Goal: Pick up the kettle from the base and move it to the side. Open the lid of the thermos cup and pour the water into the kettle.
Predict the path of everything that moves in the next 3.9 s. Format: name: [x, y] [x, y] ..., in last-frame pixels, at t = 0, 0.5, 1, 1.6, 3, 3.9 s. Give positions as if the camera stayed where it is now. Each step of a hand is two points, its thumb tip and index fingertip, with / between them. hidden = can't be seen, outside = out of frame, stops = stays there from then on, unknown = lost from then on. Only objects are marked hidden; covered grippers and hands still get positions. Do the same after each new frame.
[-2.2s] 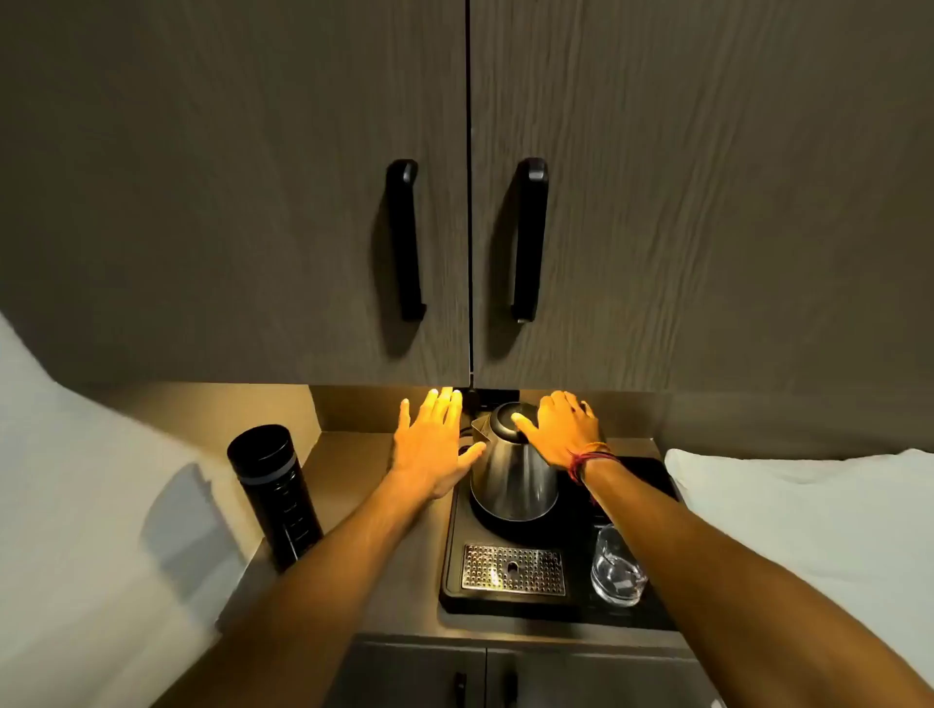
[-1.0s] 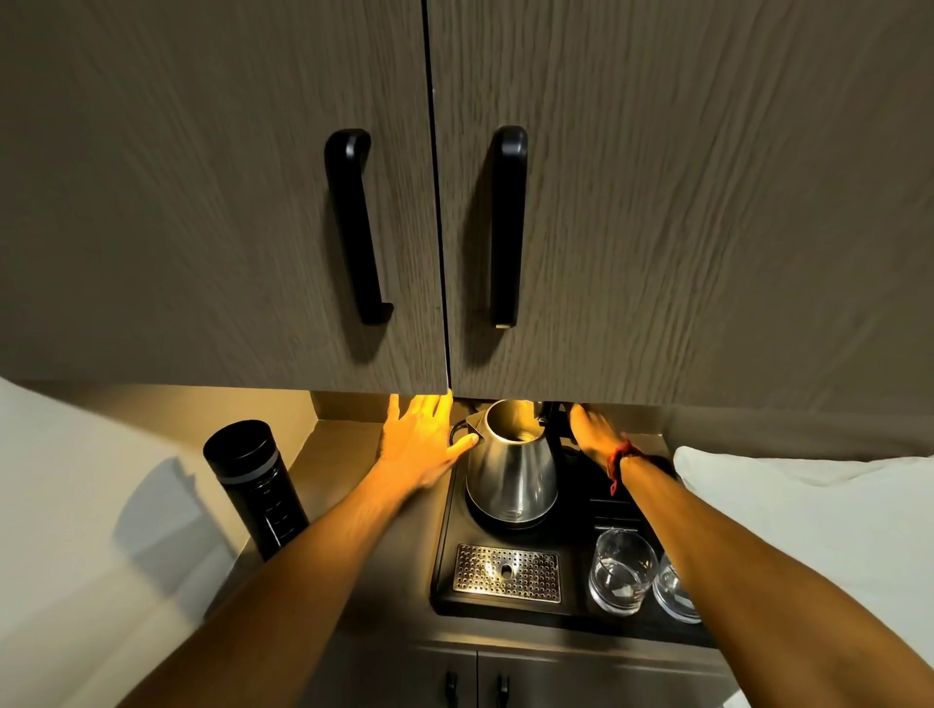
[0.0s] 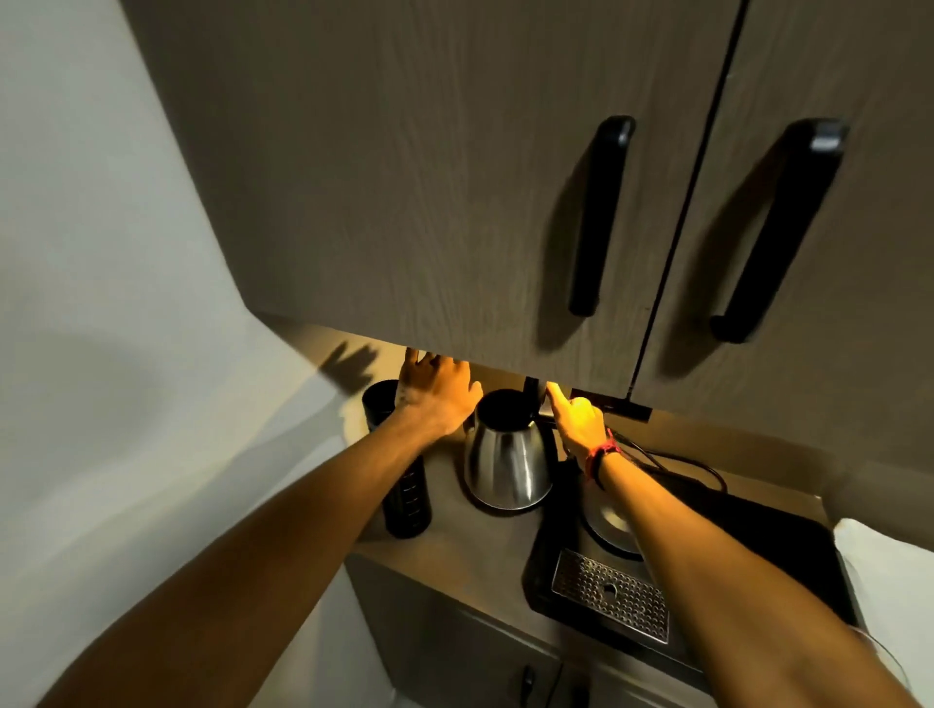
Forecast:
stainless steel electric kettle: [508, 453] [488, 468] stops
tall black thermos cup: [400, 467] [400, 467] [400, 467] [400, 467] [409, 460] [386, 437]
round black thermos lid: [382, 400] [382, 400] [396, 400] [439, 379] [454, 548] [454, 548]
left hand: [471, 384]/[451, 390] [449, 392]/[427, 369] [410, 423]/[421, 390] [465, 397]/[439, 356] [444, 451]/[408, 415] [453, 452]/[440, 395]
right hand: [570, 428]/[571, 442] [532, 401]/[539, 440] [531, 409]/[544, 387] [532, 404]/[551, 380] [531, 405]/[556, 384] [529, 403]/[561, 382]

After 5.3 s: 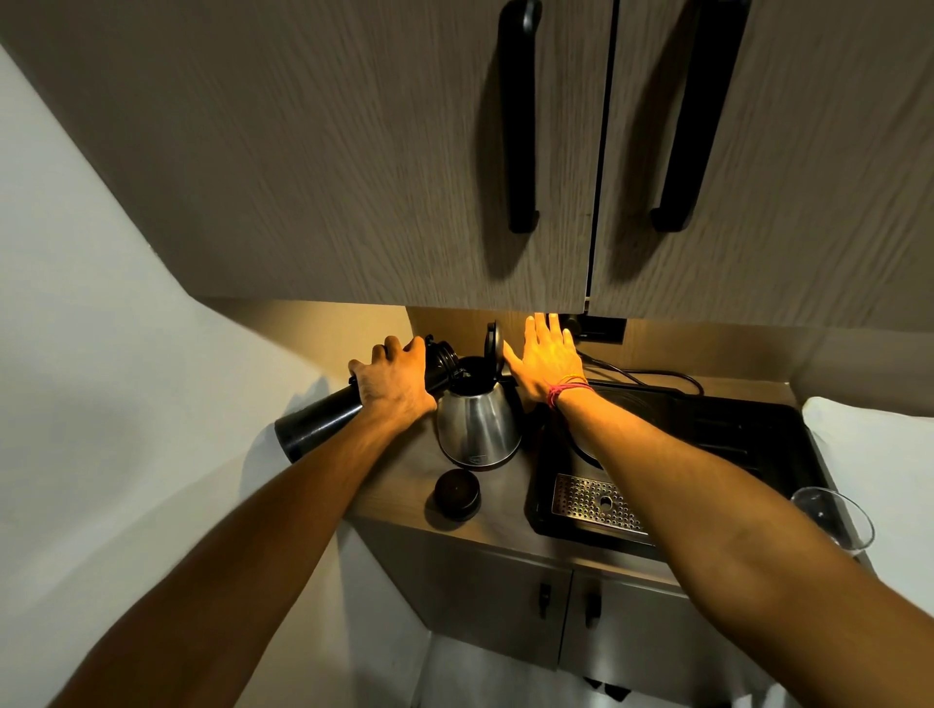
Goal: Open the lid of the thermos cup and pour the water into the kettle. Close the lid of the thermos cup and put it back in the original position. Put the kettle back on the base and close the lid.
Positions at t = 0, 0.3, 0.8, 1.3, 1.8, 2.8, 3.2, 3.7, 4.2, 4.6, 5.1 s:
stainless steel electric kettle: [477, 416] [477, 416] [477, 416] [477, 416] [477, 416] [477, 416] [477, 416] [479, 421] [486, 419] [486, 421] [519, 388]
tall black thermos cup: [365, 403] [383, 396] [406, 419] stops
round black thermos lid: [457, 493] [457, 493] [457, 493] [457, 493] [463, 496] [386, 355] [388, 359] stops
left hand: [428, 406]/[412, 354] [450, 397]/[416, 342] [430, 404]/[387, 380] [420, 480]/[378, 454] [477, 522]/[470, 474] [401, 380]/[398, 340] [395, 388]/[413, 338] [475, 390]/[467, 343] [481, 430]/[456, 359] [507, 417]/[467, 358] [549, 377]/[508, 331]
right hand: [504, 343]/[536, 318] [504, 343]/[535, 318] [505, 344]/[535, 318] [505, 345]/[531, 322] [507, 347]/[529, 324] [505, 346]/[529, 323] [505, 346]/[528, 321] [476, 376]/[482, 349] [474, 378]/[468, 348] [516, 389]/[519, 376] [561, 356]/[574, 362]

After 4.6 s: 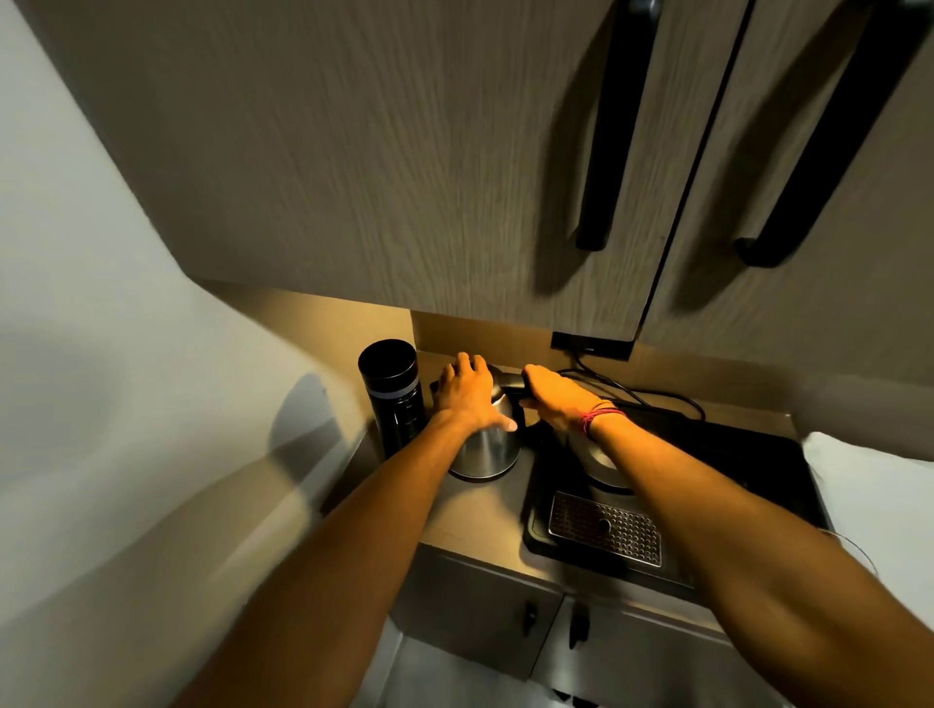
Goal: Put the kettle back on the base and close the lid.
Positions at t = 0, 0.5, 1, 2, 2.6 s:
stainless steel electric kettle: [486, 431] [527, 401] [629, 420] [640, 433] [639, 433]
left hand: [511, 430]/[473, 364] [560, 393]/[520, 341] [677, 418]/[640, 369] [681, 430]/[651, 361] [675, 422]/[631, 346]
right hand: [523, 401]/[526, 387] [576, 373]/[590, 381] [692, 387]/[693, 377] [705, 407]/[702, 394] [710, 436]/[730, 360]

